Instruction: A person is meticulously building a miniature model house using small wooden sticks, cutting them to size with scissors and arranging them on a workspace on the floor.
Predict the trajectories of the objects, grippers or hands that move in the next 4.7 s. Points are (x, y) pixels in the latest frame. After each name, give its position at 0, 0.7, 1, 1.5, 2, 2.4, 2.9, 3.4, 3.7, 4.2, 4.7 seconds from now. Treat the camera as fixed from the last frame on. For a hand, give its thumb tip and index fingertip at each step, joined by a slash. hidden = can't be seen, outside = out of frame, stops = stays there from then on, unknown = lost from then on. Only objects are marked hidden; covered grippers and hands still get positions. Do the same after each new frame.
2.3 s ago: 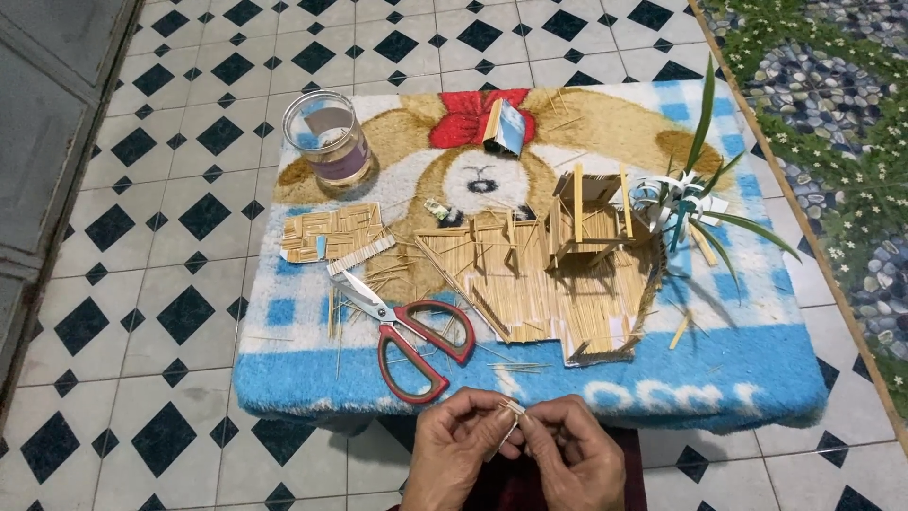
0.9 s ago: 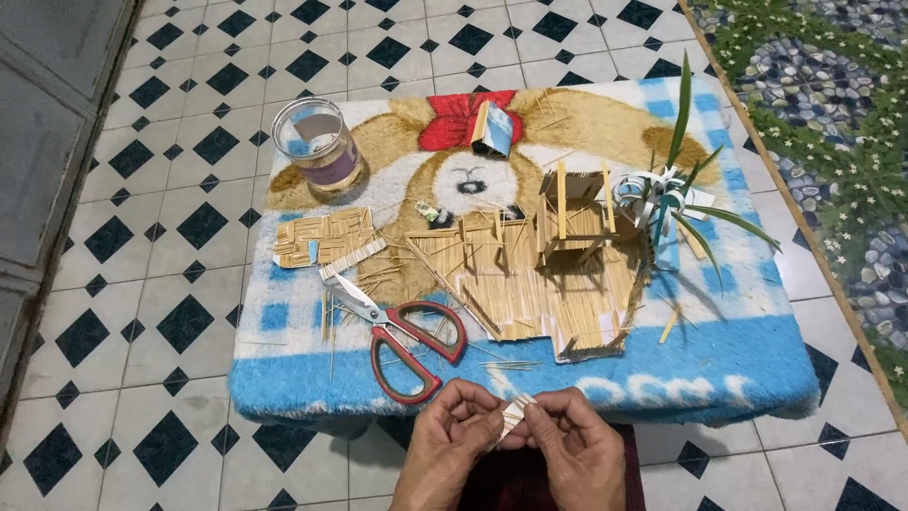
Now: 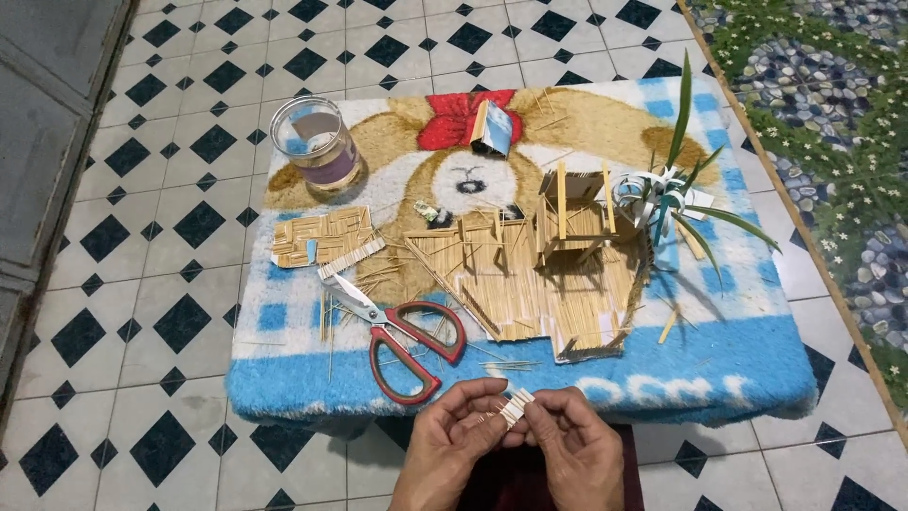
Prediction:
small white strip covered with short sticks: (514, 409) (512, 405) (508, 405) (512, 401) (506, 395) (402, 320) (382, 310) (332, 334) (329, 324) (397, 355) (469, 370)
red-handled scissors: (393, 329) (393, 329) (393, 329) (393, 329) (393, 329) (393, 329) (393, 329) (393, 329) (380, 326) (370, 322) (370, 322)
thin wooden toothpick: hidden hidden hidden hidden hidden hidden (398, 371) (412, 378) (420, 382) (468, 415) (525, 434)
left hand: (506, 414)/(507, 387) (506, 403)/(508, 395) (508, 400)/(506, 403) (507, 414)/(507, 388) (497, 409)/(494, 392) (401, 339)/(396, 325) (386, 329)/(379, 313) (338, 348)/(327, 331) (335, 339)/(326, 322) (394, 376)/(388, 356) (466, 389)/(456, 360)
right hand: (530, 407)/(525, 403) (518, 408)/(519, 410) (516, 406)/(515, 419) (529, 400)/(528, 402) (533, 399)/(527, 393) (480, 403)/(476, 397) (393, 381)/(397, 383) (446, 384)/(466, 354) (413, 386)/(435, 348) (469, 419)/(482, 380) (527, 440)/(521, 423)

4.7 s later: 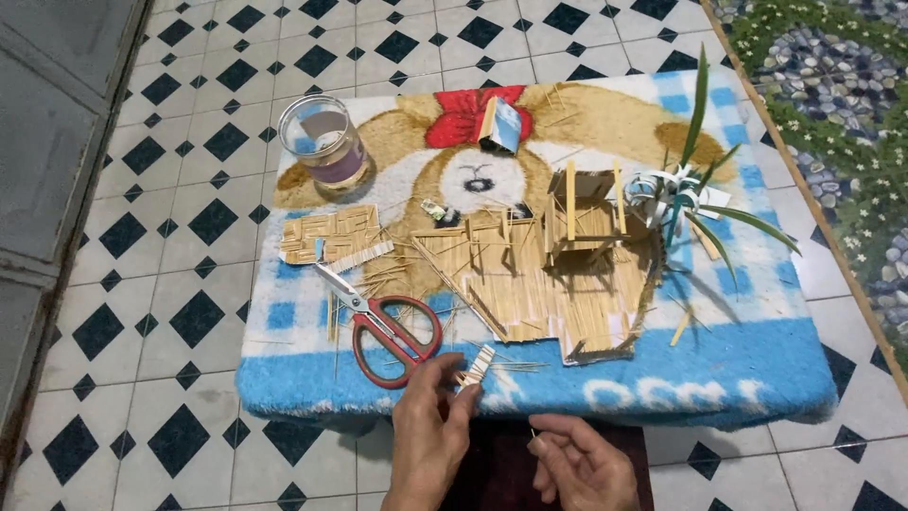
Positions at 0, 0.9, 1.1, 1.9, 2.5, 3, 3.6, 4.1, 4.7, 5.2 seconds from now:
small white strip covered with short sticks: (477, 368) (466, 368) (466, 368) (472, 357) (480, 350) stops
thin wooden toothpick: (533, 433) (491, 420) (489, 414) (484, 371) hidden hidden hidden hidden hidden hidden
left hand: (474, 387)/(464, 357) (482, 427)/(490, 415) (475, 414)/(484, 413) (456, 381)/(459, 364) (467, 377)/(469, 345) (460, 380)/(475, 343) stops
right hand: (535, 438)/(530, 422) (502, 415)/(503, 412) (505, 417)/(503, 414) (487, 375)/(487, 374) (487, 362)/(487, 361) (496, 368)/(502, 352) (503, 374)/(510, 351) (511, 367)/(513, 369) (508, 374)/(513, 364) (504, 374)/(503, 364)

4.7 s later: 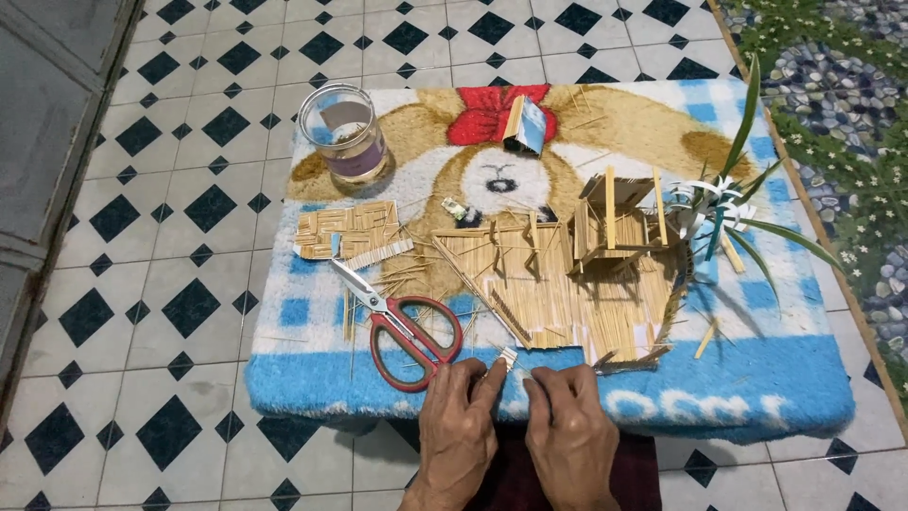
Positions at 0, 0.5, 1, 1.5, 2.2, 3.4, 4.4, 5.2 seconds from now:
left hand: (482, 387)/(502, 353) (479, 391)/(503, 355) (481, 392)/(499, 352) (479, 389)/(493, 349) (486, 385)/(494, 359) (489, 367)/(494, 371) (466, 379)/(485, 342) (490, 391)/(504, 363)
right hand: (531, 383)/(535, 372) (529, 384)/(529, 373) (517, 383)/(510, 368) (514, 383)/(512, 370) (526, 385)/(505, 376) (530, 375)/(529, 361) (525, 387)/(523, 387) (518, 379)/(518, 377)

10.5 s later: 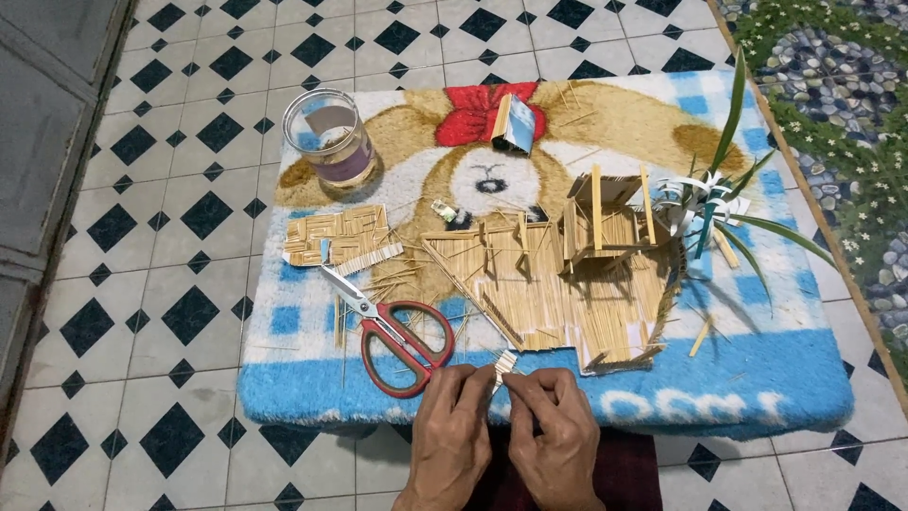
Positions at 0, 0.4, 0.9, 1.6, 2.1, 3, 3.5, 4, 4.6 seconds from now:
thin wooden toothpick: hidden hidden hidden hidden hidden (523, 424) (523, 437) (515, 427) (510, 385)
left hand: (485, 397)/(491, 364) (484, 395)/(486, 365) (485, 395)/(486, 368) (470, 401)/(482, 362) (469, 399)/(472, 371) (519, 433)/(523, 416) (514, 438)/(525, 437) (503, 429)/(524, 394) (463, 398)/(478, 375)
right hand: (520, 388)/(505, 374) (518, 389)/(510, 376) (532, 402)/(529, 389) (527, 404)/(533, 399) (527, 399)/(531, 399) (527, 435)/(524, 437) (524, 442)/(522, 439) (522, 433)/(519, 440) (518, 393)/(517, 400)

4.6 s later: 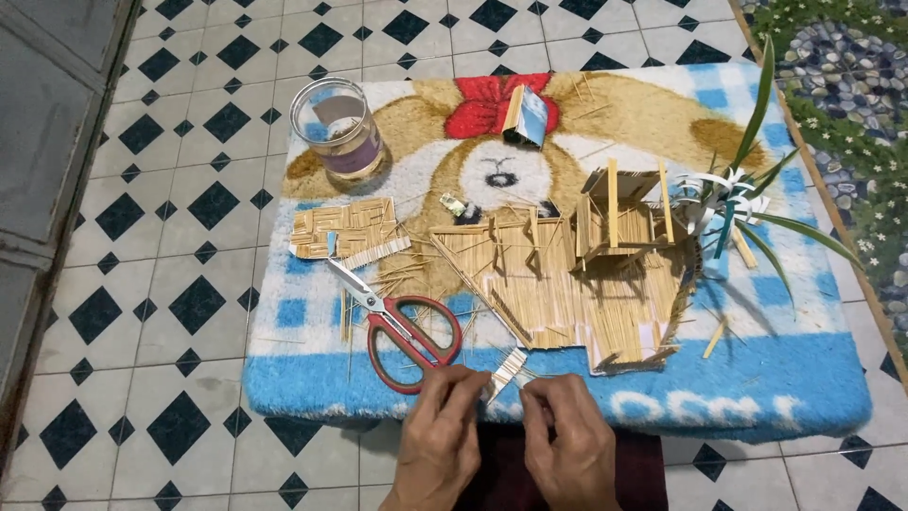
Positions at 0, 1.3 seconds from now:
right hand: (527, 393)/(526, 400) (517, 384)/(514, 378)

